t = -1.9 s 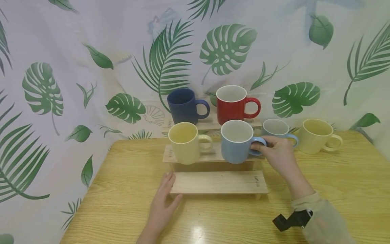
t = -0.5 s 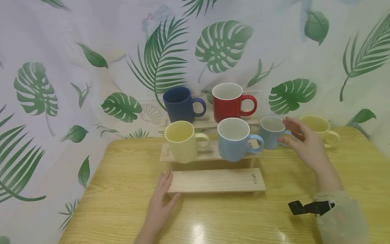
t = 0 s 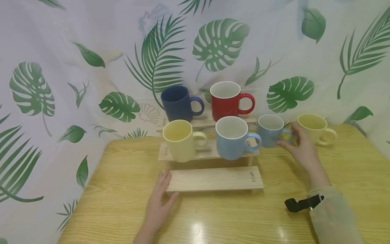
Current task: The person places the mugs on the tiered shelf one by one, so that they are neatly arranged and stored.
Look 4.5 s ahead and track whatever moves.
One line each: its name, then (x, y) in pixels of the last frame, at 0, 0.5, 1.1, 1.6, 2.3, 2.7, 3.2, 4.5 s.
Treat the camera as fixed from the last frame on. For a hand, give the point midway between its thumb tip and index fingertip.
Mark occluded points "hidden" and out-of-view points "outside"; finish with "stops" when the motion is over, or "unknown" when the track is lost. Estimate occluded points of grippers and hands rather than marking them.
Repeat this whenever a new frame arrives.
light blue mug: (270, 131) (268, 132) (268, 133) (268, 135) (272, 134) (280, 124) (291, 124) (221, 174)
right hand: (283, 131) (280, 137) (275, 146) (277, 146) (283, 142) (292, 132) (303, 131) (242, 170)

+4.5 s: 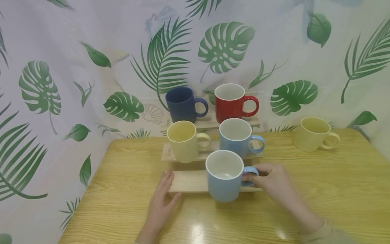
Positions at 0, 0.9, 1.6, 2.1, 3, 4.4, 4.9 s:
light blue mug: (224, 176) (190, 178) stops
pale yellow mug: (313, 134) (313, 134) (313, 134) (313, 134) (313, 134) (313, 134) (309, 142)
right hand: (245, 172) (212, 172) (209, 171) (209, 170) (240, 174) (323, 131) (311, 141)

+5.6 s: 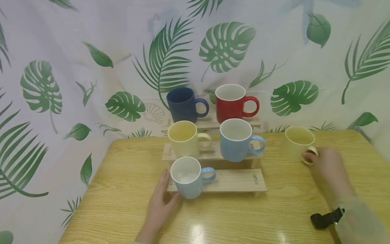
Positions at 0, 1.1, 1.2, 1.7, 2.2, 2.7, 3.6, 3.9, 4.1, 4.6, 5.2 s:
pale yellow mug: (297, 144) (286, 150) (288, 150) (285, 155) (268, 168) (247, 169) (239, 172) stops
right hand: (302, 154) (297, 158) (298, 157) (299, 160) (282, 168) (263, 171) (255, 170) (256, 170) stops

